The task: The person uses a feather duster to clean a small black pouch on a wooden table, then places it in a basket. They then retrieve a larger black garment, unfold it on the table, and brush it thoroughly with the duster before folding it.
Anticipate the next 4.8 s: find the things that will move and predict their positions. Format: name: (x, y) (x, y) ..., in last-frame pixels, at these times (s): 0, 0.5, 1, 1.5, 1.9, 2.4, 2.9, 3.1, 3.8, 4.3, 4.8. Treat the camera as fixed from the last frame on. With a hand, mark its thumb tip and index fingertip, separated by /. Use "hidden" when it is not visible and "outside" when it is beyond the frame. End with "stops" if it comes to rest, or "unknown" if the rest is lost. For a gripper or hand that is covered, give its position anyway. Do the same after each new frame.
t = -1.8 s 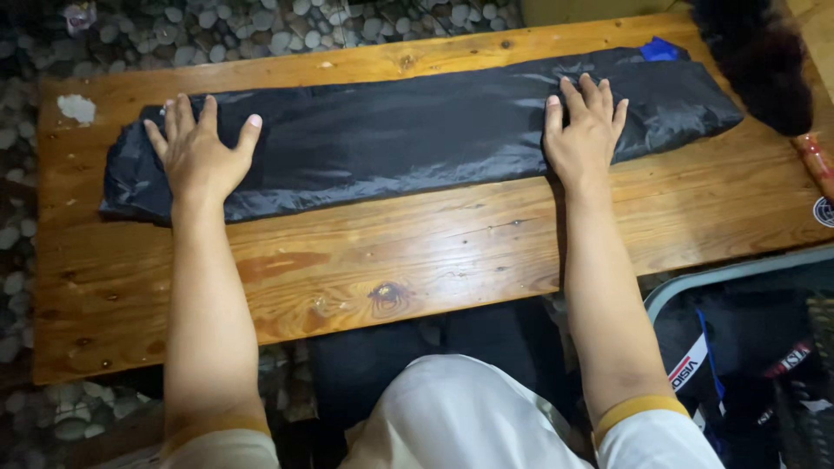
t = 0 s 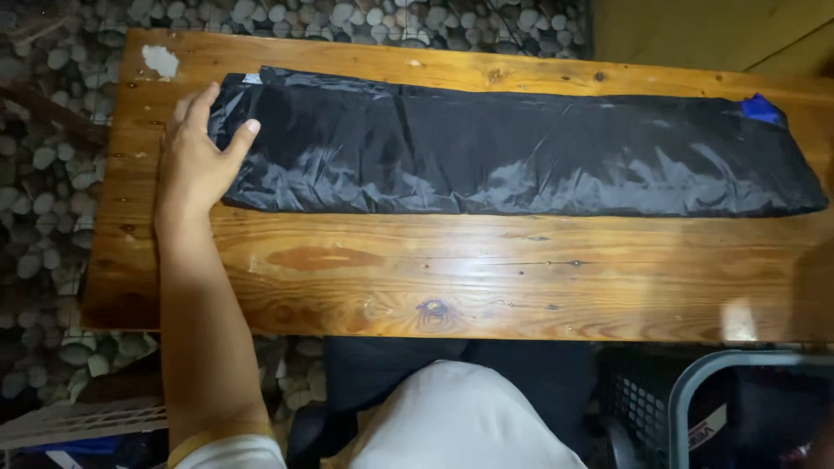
black nylon garment with blue and silver trim: (508, 150) (508, 150) (508, 150) (508, 150) (508, 150) (520, 154) (563, 195) (547, 216) (561, 212) stops
feather duster with orange handle: hidden (379, 265) (806, 225) (795, 230) (778, 225) (814, 227) outside outside (768, 247) (555, 229) (493, 219)
left hand: (251, 124)/(216, 87) (246, 117)/(222, 87) (249, 119)/(221, 89) (354, 131)/(349, 101) (453, 136)/(451, 101) (470, 110)/(461, 101) (470, 261)/(487, 261) (472, 321)/(476, 304) (466, 272)/(447, 195) (419, 243)/(387, 173) (266, 244)/(236, 209)

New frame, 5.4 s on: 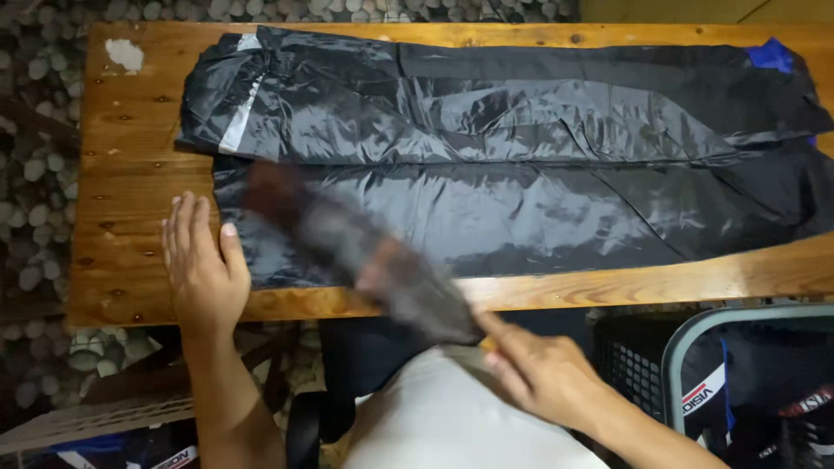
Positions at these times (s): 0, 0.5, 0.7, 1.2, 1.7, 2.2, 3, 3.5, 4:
black nylon garment with blue and silver trim: (502, 163) (502, 163) (502, 163) (502, 163) (502, 163) (502, 163) (530, 160) (512, 160) (513, 161)
feather duster with orange handle: (378, 267) (642, 198) (773, 216) (599, 210) (393, 254) (467, 168) (649, 105) (647, 107) (370, 265)
left hand: (225, 240)/(215, 208) (249, 228)/(217, 204) (248, 228)/(215, 206) (249, 227)/(216, 204) (232, 227)/(208, 197) (255, 139)/(241, 94) (317, 129)/(311, 116) (356, 260)/(335, 215) (341, 291)/(307, 261)
right hand: (492, 361)/(484, 309) (635, 329)/(634, 306) (661, 337)/(690, 305) (623, 350)/(637, 305) (507, 355)/(497, 301) (534, 317)/(536, 273) (610, 230)/(624, 203) (596, 259)/(626, 216) (491, 364)/(476, 312)

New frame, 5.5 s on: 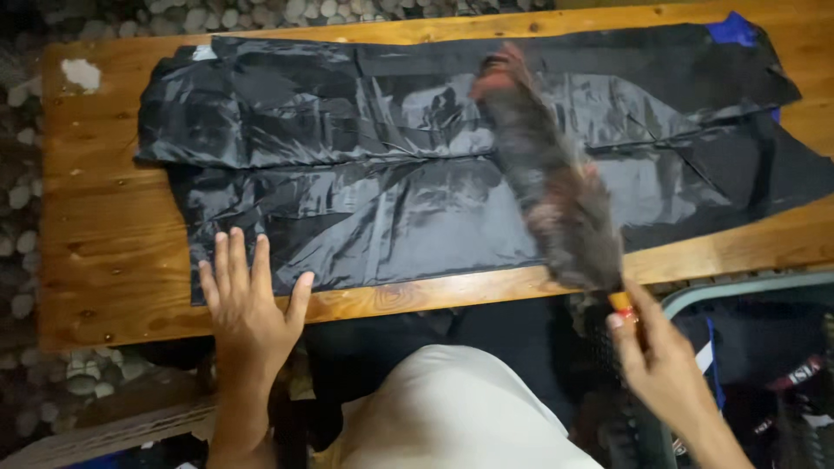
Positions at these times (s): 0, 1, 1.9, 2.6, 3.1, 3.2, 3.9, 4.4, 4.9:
feather duster with orange handle: (558, 193) (457, 188) (712, 162) (775, 158) (687, 148) (680, 145) (474, 136) (327, 232) (757, 161)
left hand: (308, 277)/(263, 241) (267, 171)/(240, 131) (446, 105)/(432, 75) (455, 121)/(445, 122) (461, 268)/(439, 214) (443, 277)/(415, 216) (331, 279)/(294, 245) (348, 292)/(298, 277) (343, 275)/(299, 249)
right hand: (625, 322)/(636, 279) (549, 322)/(550, 273) (677, 294)/(684, 274) (725, 297)/(731, 277) (663, 307)/(693, 253) (655, 301)/(677, 258) (482, 302)/(489, 244) (451, 342)/(437, 288) (666, 294)/(703, 258)

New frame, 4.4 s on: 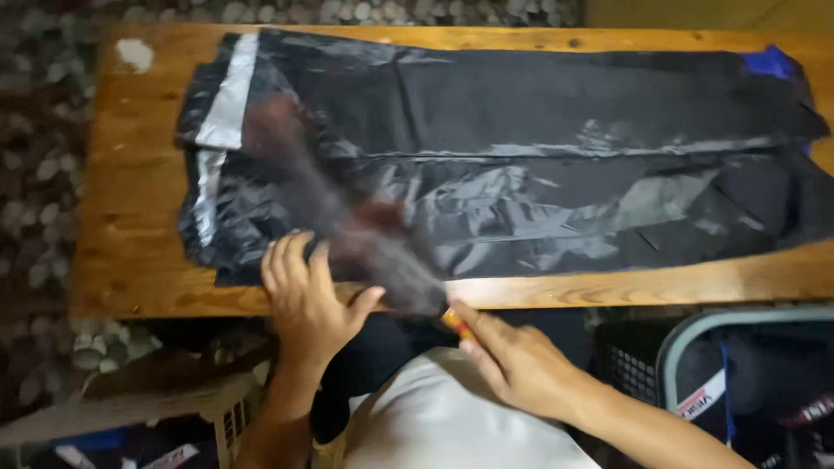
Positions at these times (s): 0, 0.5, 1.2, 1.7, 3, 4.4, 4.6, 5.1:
black nylon garment with blue and silver trim: (502, 159) (502, 159) (502, 159) (502, 159) (522, 160) (497, 160) stops
feather duster with orange handle: (358, 228) (790, 193) (333, 250) (730, 188) (775, 193) (544, 202) (527, 152) (428, 118)
left hand: (373, 288)/(325, 269) (371, 271)/(330, 242) (290, 247)/(265, 249) (327, 185)/(298, 188) (482, 56)/(472, 51) (431, 280)/(402, 236) (386, 281)/(347, 229) (323, 262)/(277, 230)
right hand: (471, 346)/(461, 293) (688, 318)/(728, 285) (462, 356)/(446, 302) (679, 337)/(712, 291) (725, 335)/(751, 300) (588, 358)/(599, 302) (575, 312)/(587, 257) (455, 290)/(463, 230)

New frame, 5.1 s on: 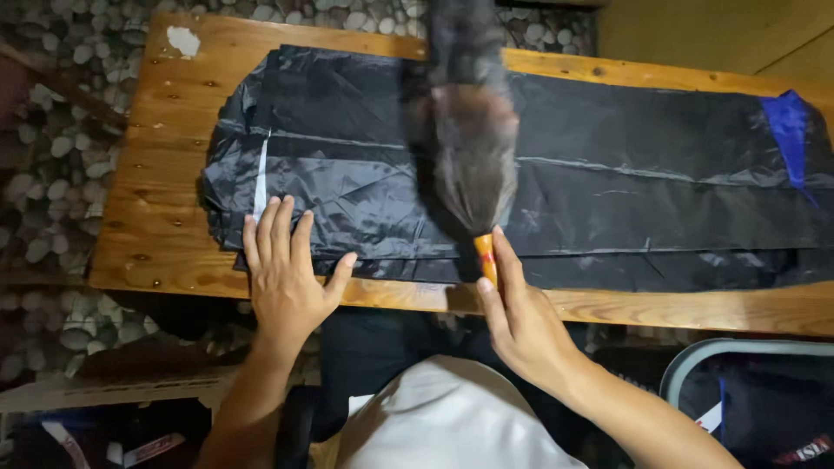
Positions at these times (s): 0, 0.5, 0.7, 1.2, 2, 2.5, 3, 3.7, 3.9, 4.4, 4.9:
black nylon garment with blue and silver trim: (528, 169) (528, 169) (528, 169) (528, 169) (528, 169) (528, 169) (533, 176) (526, 181) (516, 181) (521, 178) (505, 187)
feather duster with orange handle: (469, 124) (412, 182) (346, 259) outside (440, 206) (328, 230) (707, 153) (574, 173) (619, 187) (653, 178) (616, 205)
left hand: (352, 252)/(311, 217) (349, 250)/(309, 214) (352, 266)/(299, 233) (354, 251)/(311, 211) (352, 248)/(312, 211) (340, 279)/(302, 256) (337, 231)/(345, 228) (409, 152)/(404, 108) (404, 168)/(395, 120) (417, 155)/(441, 124) (433, 74)/(443, 68)
right hand: (479, 290)/(490, 234) (468, 345)/(466, 289) (488, 359)/(474, 307) (746, 337)/(794, 300) (532, 354)/(525, 303) (477, 336)/(465, 281) (682, 313)/(705, 276) (619, 343)/(644, 297) (661, 333)/(682, 290) (681, 336)/(683, 310) (754, 305)/(767, 281)

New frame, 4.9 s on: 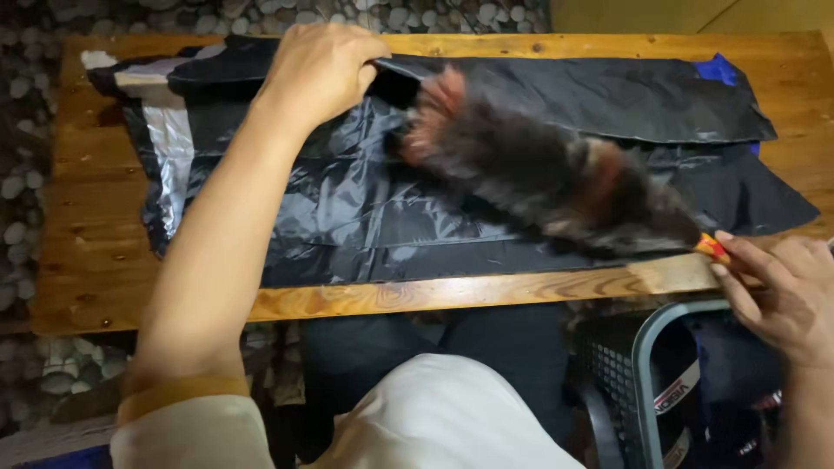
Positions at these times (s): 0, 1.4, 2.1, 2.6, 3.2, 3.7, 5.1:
black nylon garment with blue and silver trim: (456, 176) (472, 164) (472, 164) (472, 164) (472, 164) (486, 166) (482, 165)
feather duster with orange handle: (573, 180) outside (383, 138) (720, 152) (826, 141) (811, 146) (734, 131)
left hand: (368, 68)/(378, 60) (362, 173)/(349, 124) (237, 159)/(215, 125) (255, 170)/(229, 137) (375, 244)/(385, 219) (349, 131)/(338, 116) (233, 98)/(201, 65)
right hand: (713, 263)/(722, 238) outside (407, 281)/(412, 224) (707, 272)/(723, 246) (723, 248)/(734, 232) (707, 241)/(717, 230) (650, 257)/(685, 233)

